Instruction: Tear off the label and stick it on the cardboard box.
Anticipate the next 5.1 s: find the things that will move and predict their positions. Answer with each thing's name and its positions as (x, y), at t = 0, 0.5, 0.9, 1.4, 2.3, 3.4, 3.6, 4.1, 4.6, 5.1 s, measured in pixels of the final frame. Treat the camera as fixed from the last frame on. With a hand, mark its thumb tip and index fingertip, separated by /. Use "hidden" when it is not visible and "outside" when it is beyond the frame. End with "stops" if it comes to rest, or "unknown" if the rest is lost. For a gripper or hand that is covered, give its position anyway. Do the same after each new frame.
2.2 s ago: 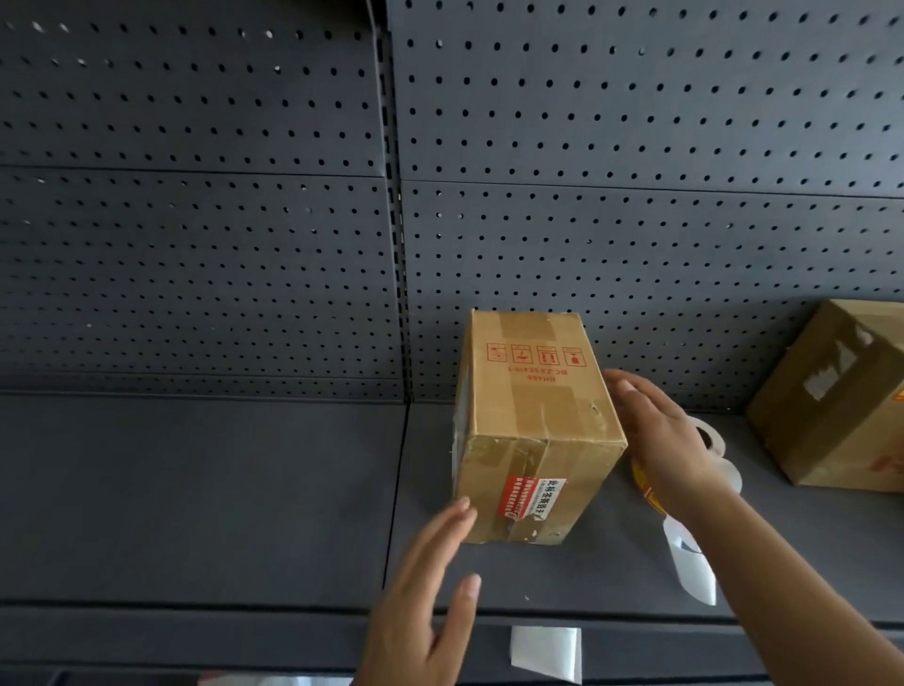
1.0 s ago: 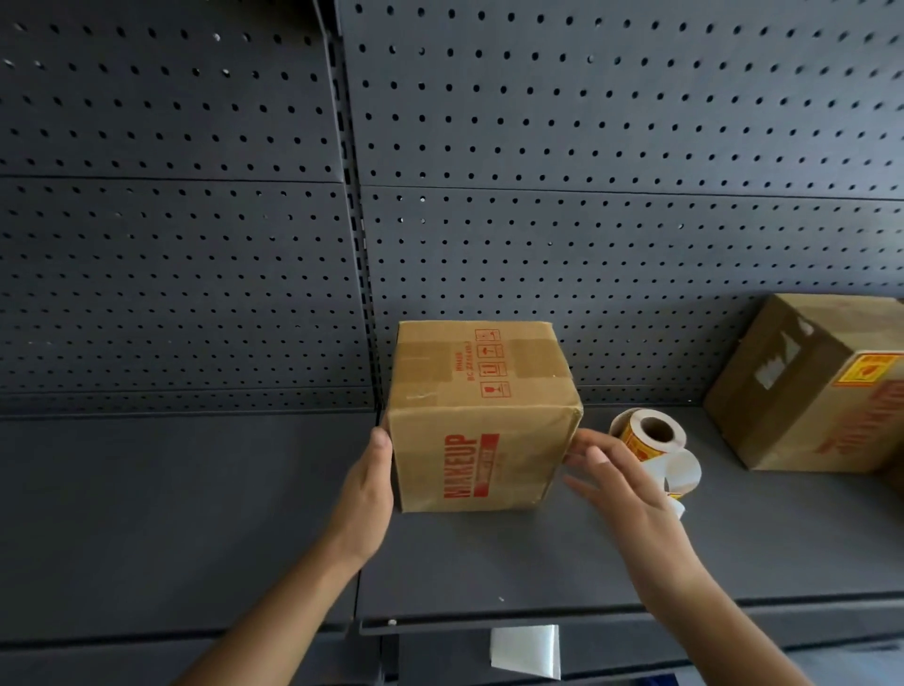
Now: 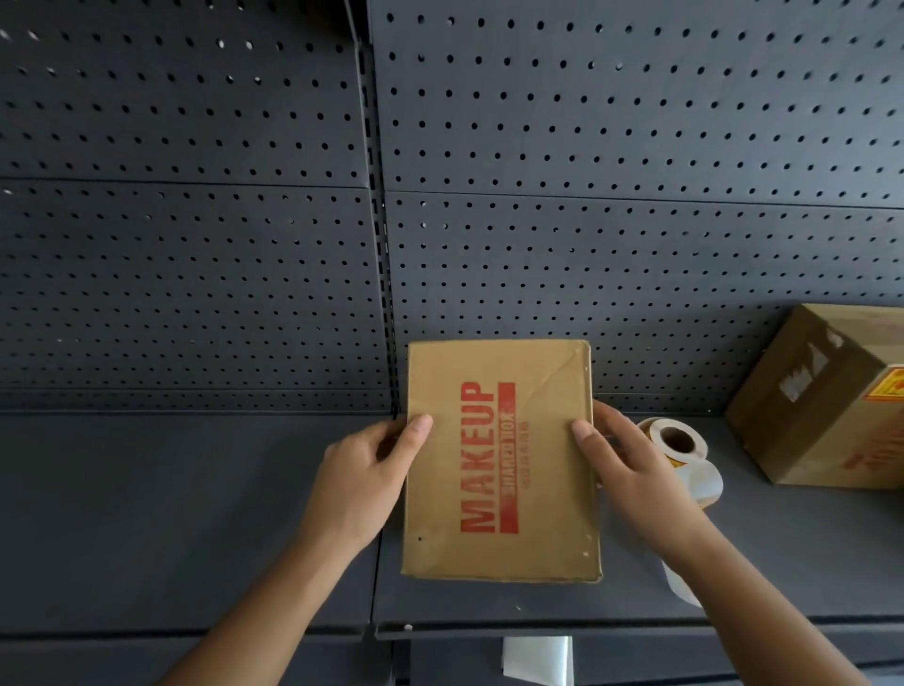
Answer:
brown cardboard box with red MAKEUP print: (501, 460) (497, 487) stops
roll of yellow-red labels with white backing strip: (674, 447) (674, 447) (674, 447) (668, 458) (697, 421) (680, 431) (681, 436) (681, 447) (674, 449) (674, 449)
yellow-red fragile sticker: hidden hidden hidden hidden (653, 421) (647, 415) (671, 407) (739, 387) (697, 372) (559, 388)
left hand: (424, 418)/(429, 445) (435, 414)/(383, 463) (432, 413)/(404, 408) (433, 414)/(396, 394) (636, 436)/(620, 391) (624, 429)/(621, 400) (625, 431)/(621, 400) (626, 425)/(627, 407) (637, 372)/(645, 409) (528, 376)/(538, 383)
right hand: (579, 428)/(566, 400) (551, 430)/(546, 440) (618, 431)/(614, 430) (677, 512)/(674, 482) (675, 417)/(650, 414) (631, 435)/(637, 440) (652, 426)/(653, 436) (779, 374)/(766, 380) (713, 380)/(711, 381) (563, 433)/(572, 371)

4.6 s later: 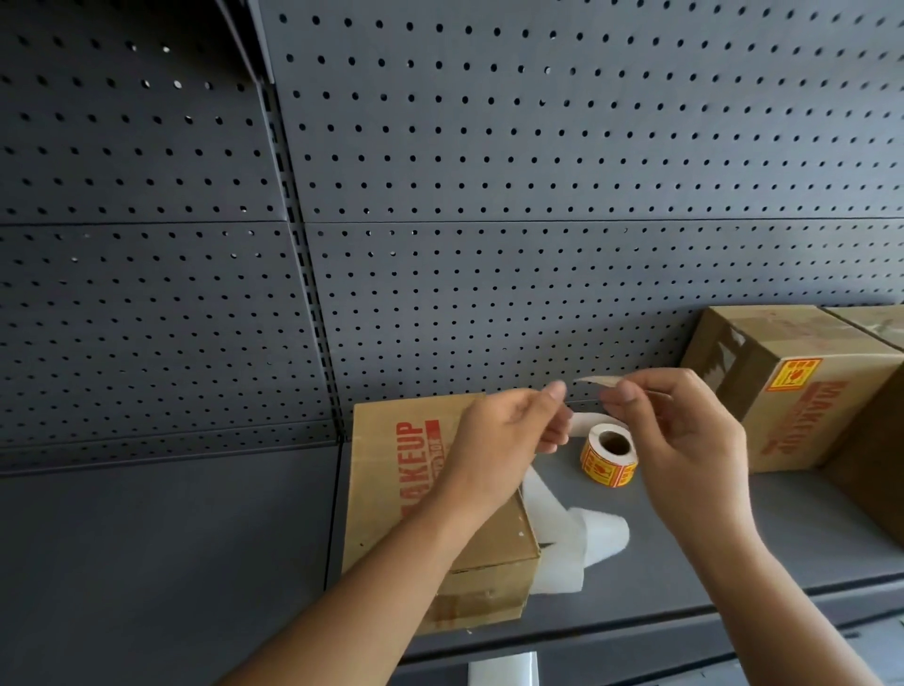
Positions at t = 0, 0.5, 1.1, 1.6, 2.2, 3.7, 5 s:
brown cardboard box with red MAKEUP print: (434, 506) (434, 506) (434, 506) (434, 506) (434, 506) (434, 506) (462, 465)
yellow-red fragile sticker: (607, 382) (484, 408) (396, 421) (386, 413) (385, 417) (380, 421) (406, 373)
left hand: (556, 386)/(568, 420) (456, 398)/(465, 404) (376, 407)/(375, 408) (367, 398)/(362, 407) (364, 396)/(357, 404) (375, 400)/(373, 409) (416, 453)/(412, 415)
right hand: (622, 388)/(620, 390) (486, 453)/(494, 390) (414, 404)/(405, 419) (398, 395)/(399, 381) (397, 398)/(397, 383) (389, 400)/(414, 402) (508, 457)/(525, 415)

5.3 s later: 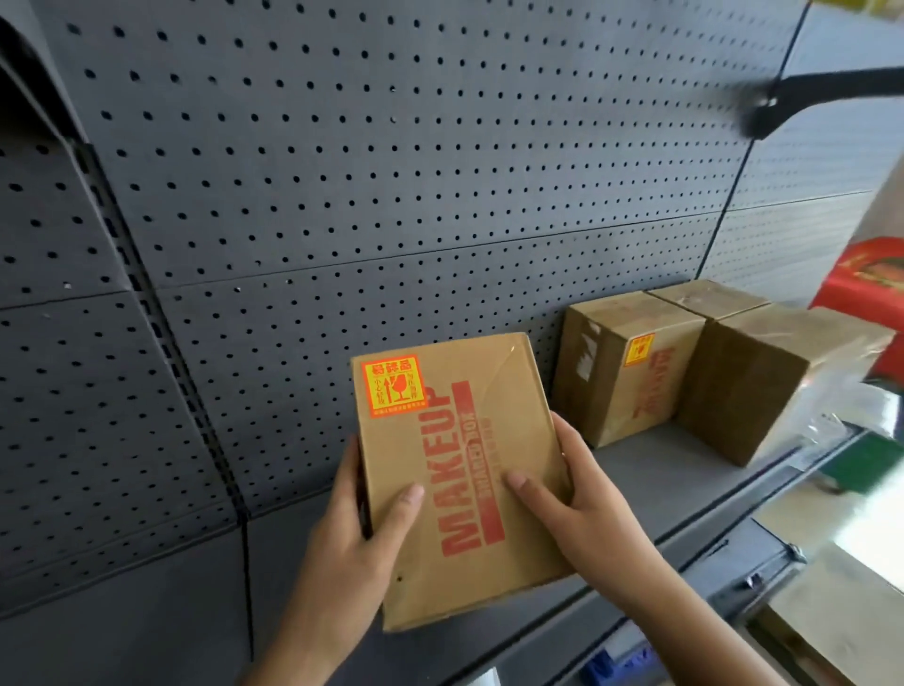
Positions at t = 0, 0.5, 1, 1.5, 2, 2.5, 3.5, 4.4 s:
brown cardboard box with red MAKEUP print: (463, 478) (696, 497) outside outside outside (874, 314) (734, 412) (731, 398)
yellow-red fragile sticker: (394, 385) (639, 388) (900, 402) outside outside (843, 241) (716, 418) (715, 407)
left hand: (419, 478)/(398, 426) (661, 499)/(615, 423) outside/(859, 440) outside outside (863, 345)/(822, 293) (741, 465)/(672, 405) (722, 445)/(665, 399)
right hand: (511, 469)/(535, 408) (762, 516)/(816, 452) outside outside outside outside (790, 432)/(787, 384) (813, 404)/(799, 346)

